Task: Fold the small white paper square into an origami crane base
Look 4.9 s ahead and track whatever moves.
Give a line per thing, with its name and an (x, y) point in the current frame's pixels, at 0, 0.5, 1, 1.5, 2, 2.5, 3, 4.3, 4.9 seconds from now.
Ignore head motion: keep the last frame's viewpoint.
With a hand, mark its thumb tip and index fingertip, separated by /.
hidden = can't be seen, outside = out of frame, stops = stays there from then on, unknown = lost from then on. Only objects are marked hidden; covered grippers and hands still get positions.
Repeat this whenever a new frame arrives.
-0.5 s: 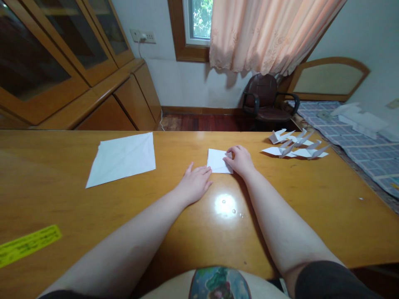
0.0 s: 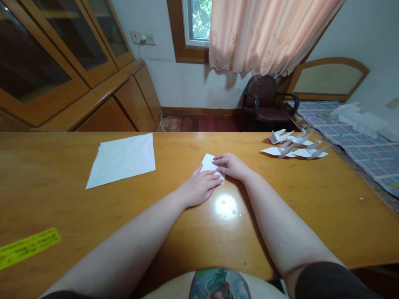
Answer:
left hand: (212, 187)/(222, 182) (196, 172)/(207, 164) (194, 170)/(205, 163) (201, 171)/(206, 170) (201, 171)/(204, 161) (203, 173)/(205, 172) (208, 179)/(206, 172) (207, 178)/(208, 171) (210, 182)/(209, 170)
right hand: (216, 170)/(211, 165) (218, 166)/(214, 166) (216, 168)/(210, 165) (215, 170)/(209, 167) (213, 174)/(207, 171) (213, 180)/(207, 170) (214, 183)/(206, 171) (220, 181)/(208, 172) (213, 181)/(207, 167)

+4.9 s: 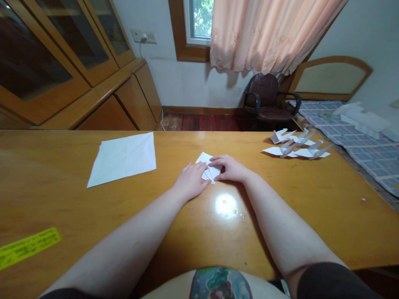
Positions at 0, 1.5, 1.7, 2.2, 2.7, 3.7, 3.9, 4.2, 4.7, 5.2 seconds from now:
left hand: (211, 181)/(210, 170) (212, 180)/(210, 174) (212, 181)/(210, 174) (212, 179)/(209, 166) (212, 179)/(208, 168) (213, 178)/(208, 162) (211, 178)/(206, 162) (209, 177)/(200, 162) (205, 173)/(196, 160) (202, 166)/(198, 157)
right hand: (214, 181)/(208, 166) (214, 178)/(213, 176) (213, 179)/(213, 178) (211, 178)/(209, 169) (211, 178)/(209, 171) (210, 180)/(205, 163) (209, 180)/(205, 163) (210, 181)/(207, 161) (210, 181)/(212, 156) (209, 180)/(207, 163)

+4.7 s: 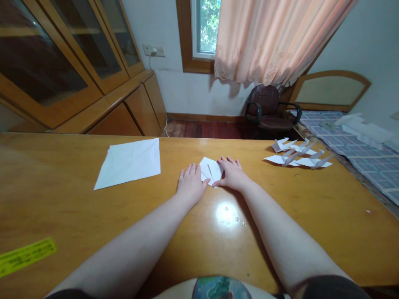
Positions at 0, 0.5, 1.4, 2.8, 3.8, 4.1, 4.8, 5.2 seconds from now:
small folded white paper: (211, 171) (209, 171) (214, 175) (213, 175) (216, 176) (217, 176) (213, 174) (212, 173)
left hand: (208, 179)/(199, 166) (205, 172)/(201, 163) (208, 172)/(212, 166) (207, 172)/(201, 159) (201, 180)/(213, 174) (204, 187)/(216, 177) (209, 177)/(209, 179) (207, 176)/(204, 180)
right hand: (213, 187)/(215, 162) (212, 187)/(210, 169) (214, 174)/(209, 172) (215, 170)/(216, 171) (219, 179)/(215, 170) (222, 184)/(216, 169) (218, 185)/(213, 175) (217, 181)/(219, 183)

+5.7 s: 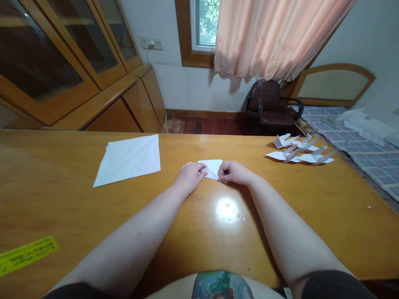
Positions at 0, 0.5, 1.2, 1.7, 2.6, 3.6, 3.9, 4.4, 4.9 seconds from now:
left hand: (206, 173)/(207, 169) (206, 173)/(207, 170) (204, 170)/(206, 168) (204, 171)/(205, 169) (205, 172)/(208, 168) (206, 174)/(204, 174) (204, 172)/(204, 174) (216, 188)/(221, 181) (217, 187)/(218, 182)
right hand: (219, 181)/(220, 178) (221, 180)/(220, 177) (218, 178)/(218, 176) (216, 176)/(211, 173) (218, 173)/(213, 171) stops

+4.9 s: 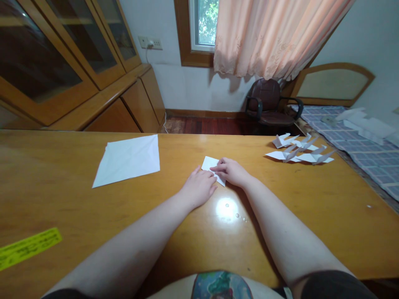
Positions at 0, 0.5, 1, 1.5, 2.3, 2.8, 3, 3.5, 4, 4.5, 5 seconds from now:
left hand: (216, 187)/(217, 182) (217, 195)/(222, 188) (215, 184)/(218, 184) (214, 184)/(216, 173) (208, 173)/(209, 175) (205, 172)/(209, 167) (203, 172)/(209, 166) (224, 203)/(224, 182) stops
right hand: (216, 173)/(210, 170) (216, 172)/(211, 170) (218, 168)/(214, 165) (219, 168)/(215, 164) (216, 178)/(212, 169) (217, 169)/(217, 172) (217, 170)/(219, 172) stops

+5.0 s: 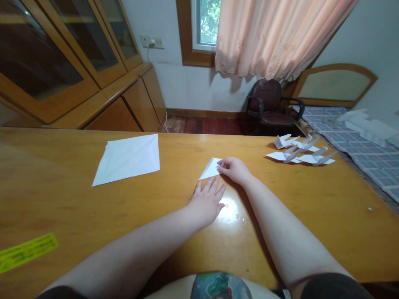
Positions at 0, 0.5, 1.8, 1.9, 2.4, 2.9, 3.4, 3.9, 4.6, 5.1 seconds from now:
left hand: (225, 204)/(225, 185) (225, 204)/(225, 185) (226, 205)/(225, 185) (226, 205)/(226, 185) (226, 205)/(225, 185) (226, 205)/(225, 186) (226, 205)/(225, 186) (226, 206)/(226, 186) (224, 204)/(214, 178) (224, 204)/(215, 178)

